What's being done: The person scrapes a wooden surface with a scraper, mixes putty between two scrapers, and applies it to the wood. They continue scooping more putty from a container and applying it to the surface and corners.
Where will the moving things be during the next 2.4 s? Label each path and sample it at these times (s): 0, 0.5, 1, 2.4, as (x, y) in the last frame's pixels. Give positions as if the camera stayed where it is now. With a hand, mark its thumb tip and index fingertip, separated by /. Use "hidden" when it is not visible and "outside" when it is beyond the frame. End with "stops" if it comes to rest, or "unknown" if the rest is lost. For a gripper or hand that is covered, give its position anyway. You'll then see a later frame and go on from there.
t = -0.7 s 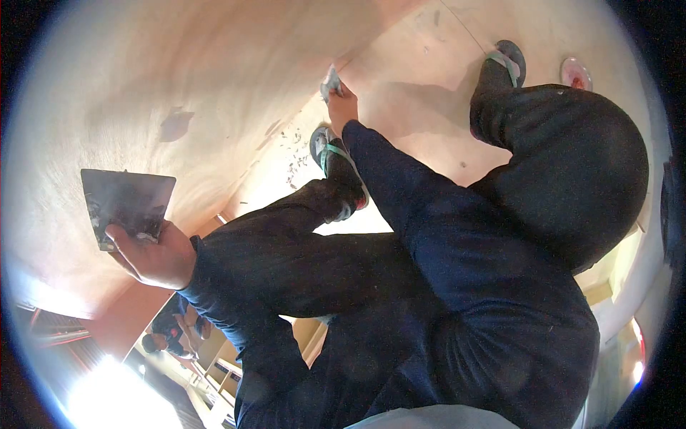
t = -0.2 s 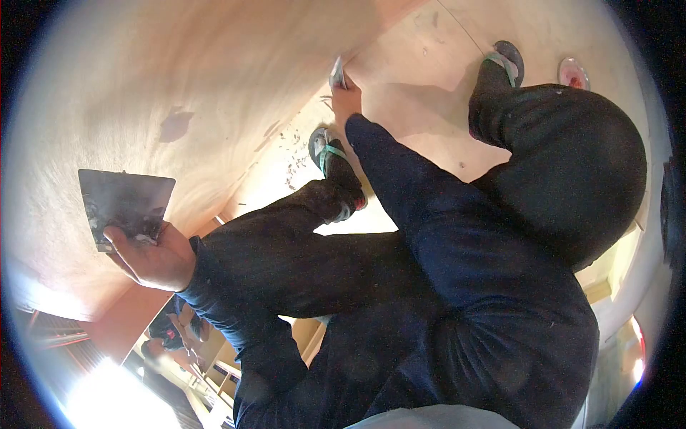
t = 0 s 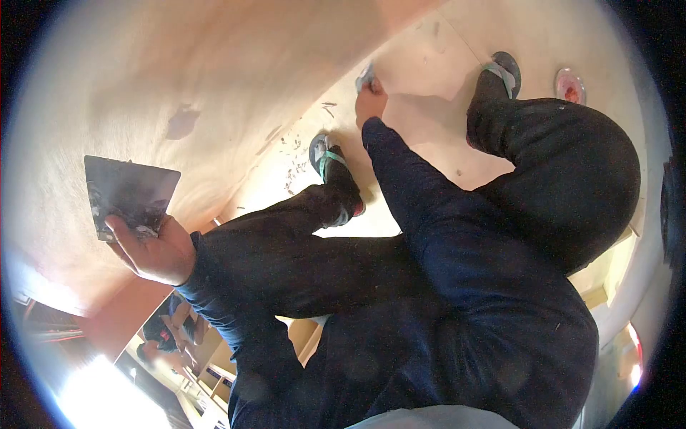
wide metal scraper: (130, 195) (172, 157) (106, 195) (130, 211)
small metal putty scraper: (366, 78) (365, 30) (113, 231) (343, 79)
left hand: (109, 224)/(102, 210) (144, 180)/(150, 156) (96, 207)/(92, 191) (116, 225)/(116, 199)
right hand: (365, 82)/(369, 73) (363, 41)/(373, 22) (161, 228)/(107, 250) (336, 90)/(344, 71)

